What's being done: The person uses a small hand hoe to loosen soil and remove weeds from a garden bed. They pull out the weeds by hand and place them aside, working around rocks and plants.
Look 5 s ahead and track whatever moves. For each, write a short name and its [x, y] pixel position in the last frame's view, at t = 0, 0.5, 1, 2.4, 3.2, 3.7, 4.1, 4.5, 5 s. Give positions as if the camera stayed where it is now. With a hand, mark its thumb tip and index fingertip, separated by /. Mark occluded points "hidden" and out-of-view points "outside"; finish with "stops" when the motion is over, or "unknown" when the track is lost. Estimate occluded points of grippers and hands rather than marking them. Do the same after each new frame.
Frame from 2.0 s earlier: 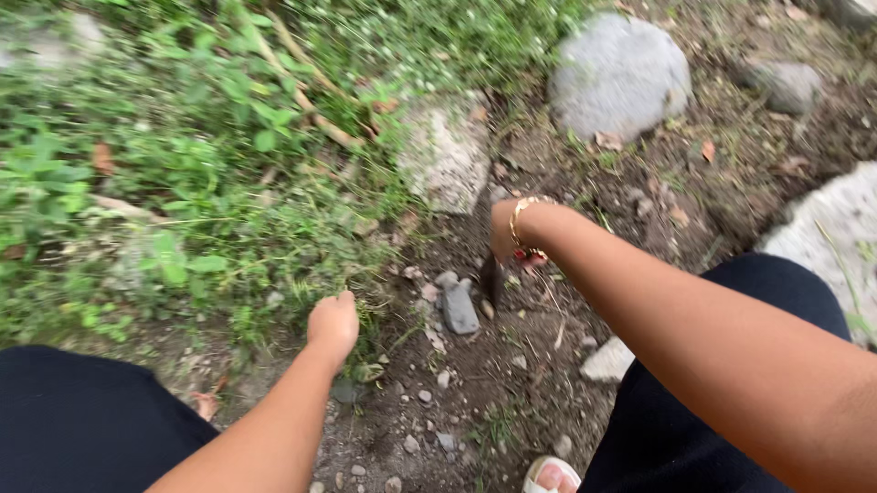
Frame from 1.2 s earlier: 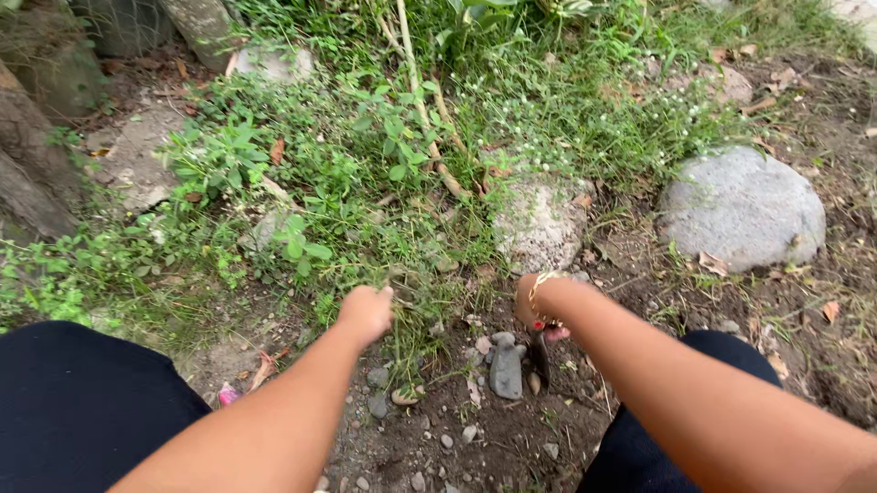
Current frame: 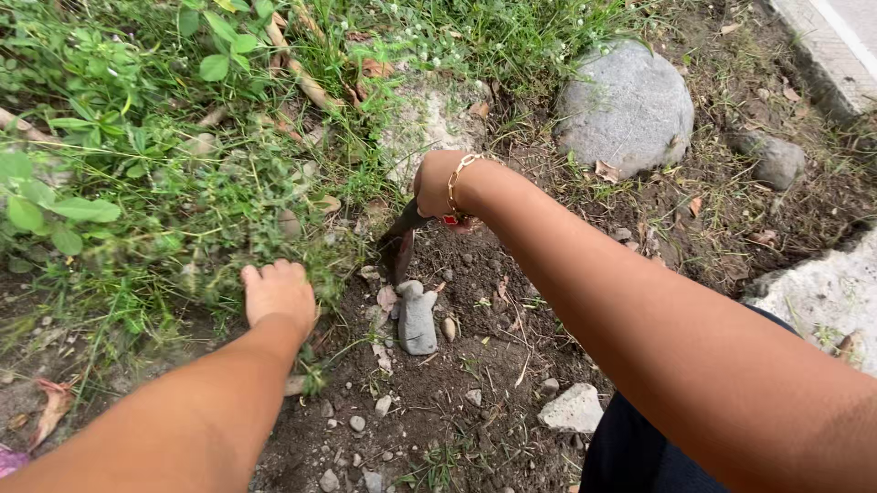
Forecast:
small dark hand hoe: [406, 230] [399, 227] [405, 235] [462, 231] [467, 231] [459, 231] [471, 228] [445, 240] [445, 241]
bunch of green weeds: [281, 253] [286, 267] [277, 247] [351, 222] [290, 248] [255, 292] stops
left hand: [297, 296]/[288, 276] [309, 309]/[306, 316] [304, 255]/[295, 272] [392, 242]/[373, 242] [310, 214]/[294, 227] [321, 246]/[301, 183] [291, 219]/[261, 173] [266, 212]/[241, 199] [249, 194]/[234, 209]
right hand: [428, 209]/[430, 211] [426, 205]/[441, 212] [428, 214]/[433, 217] [483, 202]/[498, 212] [496, 214]/[511, 228] [479, 215]/[490, 223] [500, 221]/[493, 220] [471, 212]/[486, 213] [474, 232]/[482, 229]

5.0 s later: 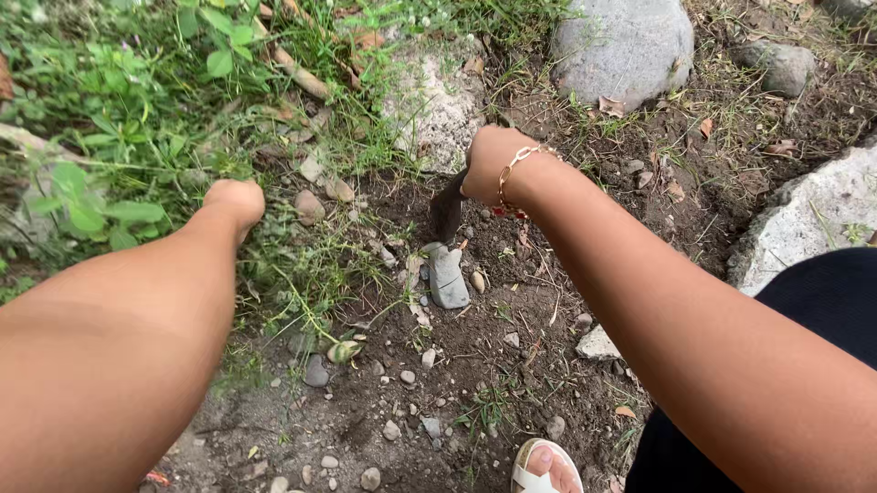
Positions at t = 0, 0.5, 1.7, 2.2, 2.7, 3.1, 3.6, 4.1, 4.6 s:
small dark hand hoe: [449, 200] [339, 150] [254, 69] [283, 68] [391, 196] [385, 186] [397, 184] [393, 185] [403, 178]
bunch of green weeds: [295, 281] [295, 281] [295, 281] [202, 301] [190, 304] stops
left hand: [254, 186]/[242, 203] [212, 175]/[201, 196] [220, 206]/[232, 224] [216, 294]/[233, 317] [243, 296]/[180, 271] [294, 295]/[287, 280] [258, 276]/[225, 278] [308, 283]/[268, 251] [319, 305]/[319, 300]
right hand: [476, 187]/[483, 184] [335, 193]/[349, 199] [240, 130]/[282, 141] [249, 113]/[291, 132] [403, 203]/[404, 201] [395, 164]/[380, 173] [396, 160]/[406, 180] [406, 157]/[413, 176] [408, 151]/[415, 175]

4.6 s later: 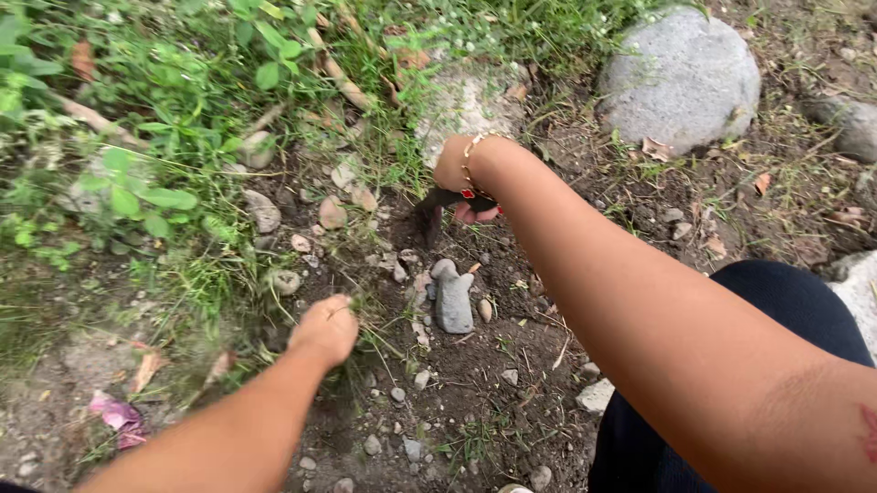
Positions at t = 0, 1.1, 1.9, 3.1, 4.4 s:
small dark hand hoe: [438, 203] [436, 235] [437, 202] [425, 198] [426, 205]
left hand: [342, 312]/[343, 307] [428, 339]/[386, 334] [414, 326]/[392, 336] [243, 214]/[179, 208] [293, 286]/[286, 289]
right hand: [447, 177]/[450, 202] [452, 207]/[459, 225] [452, 178]/[456, 189] [439, 176]/[443, 189] [440, 180]/[447, 195]

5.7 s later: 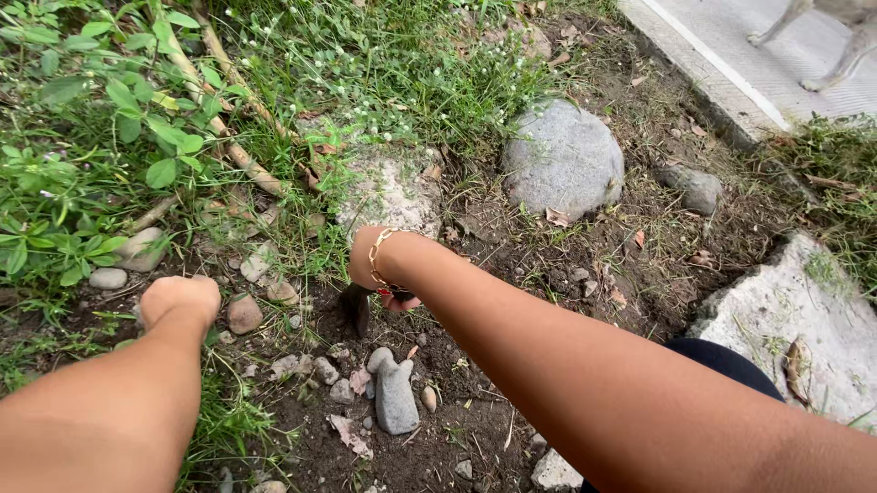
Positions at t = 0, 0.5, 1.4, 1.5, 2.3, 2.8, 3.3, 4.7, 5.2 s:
small dark hand hoe: [358, 299] [338, 298] [321, 323] [323, 322] [335, 309] [347, 323] [329, 320] [348, 318] [343, 316]
left hand: [203, 272]/[182, 294] [60, 407]/[0, 427] [67, 403]/[59, 430] [73, 405]/[67, 434] [44, 422]/[14, 464] [81, 386]/[58, 428] [7, 416]/[24, 451] [229, 412]/[152, 300] [219, 449]/[169, 363]
right hand: [373, 273]/[382, 289] [370, 283]/[367, 292] [322, 294]/[340, 309] [331, 307]/[346, 310] [359, 290]/[364, 299] [356, 297]/[367, 311] [350, 297]/[354, 297] [362, 295]/[376, 285] [360, 309]/[371, 289]

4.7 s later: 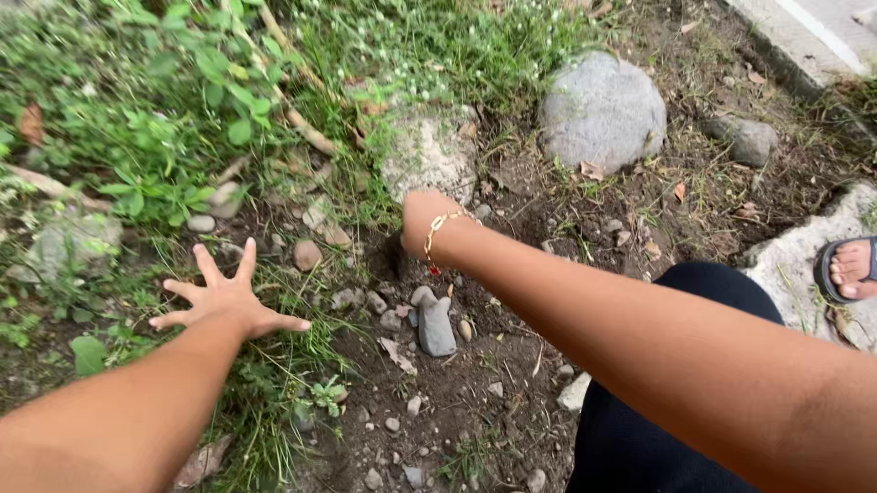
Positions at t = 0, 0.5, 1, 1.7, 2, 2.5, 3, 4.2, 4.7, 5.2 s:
small dark hand hoe: [401, 257] [398, 254] [387, 255] [400, 255] [404, 246] [402, 243] [377, 261] [428, 252] stops
bunch of green weeds: [281, 370] [281, 370] [252, 386] [309, 372] stops
left hand: [310, 330]/[250, 242] [301, 365]/[260, 297] [232, 332]/[228, 304] [304, 289]/[246, 286] [273, 263]/[268, 284] [237, 285]/[232, 294] [326, 327]/[263, 289] unknown
right hand: [413, 238]/[424, 230] [412, 247]/[420, 232] [415, 264]/[419, 259] [411, 260]/[427, 242] [407, 257]/[421, 235] [404, 262]/[420, 242] [388, 291]/[407, 261] [450, 266]/[449, 242] [465, 272]/[455, 260] [457, 270]/[451, 261]

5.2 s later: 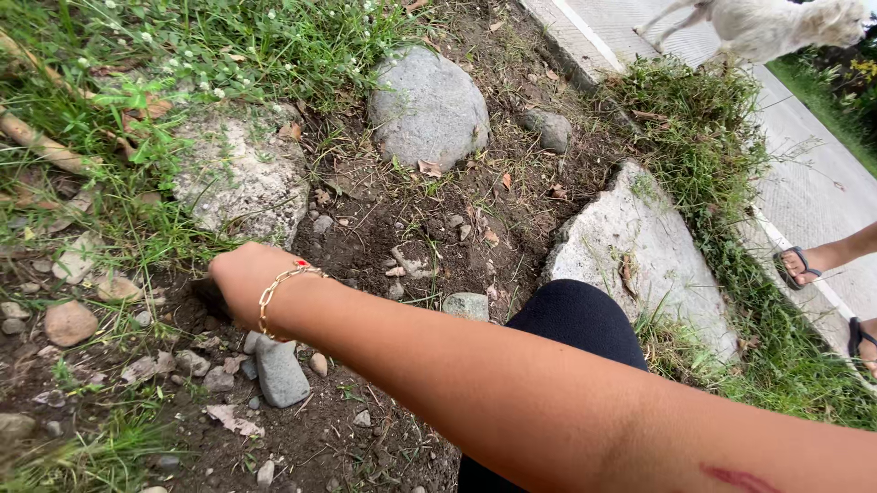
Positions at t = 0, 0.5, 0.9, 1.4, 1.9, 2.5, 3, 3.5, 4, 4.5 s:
small dark hand hoe: [211, 294] [203, 294] [205, 292] [185, 291] [189, 288] [178, 284] [294, 246] [310, 246] [310, 248] [325, 252]
left hand: [60, 359]/[32, 375] [112, 356]/[81, 381] [78, 393]/[69, 428] outside outside outside [201, 327]/[203, 302] [216, 255]/[181, 218] [192, 261]/[186, 256] [191, 250]/[177, 257]
right hand: [252, 308]/[246, 297] [249, 306]/[241, 294] [258, 292]/[213, 272] [238, 288]/[201, 283] [240, 289]/[198, 270] [222, 296]/[194, 278] [320, 234]/[311, 224] [331, 230]/[329, 225] [336, 242]/[340, 231] [349, 255]/[345, 242]

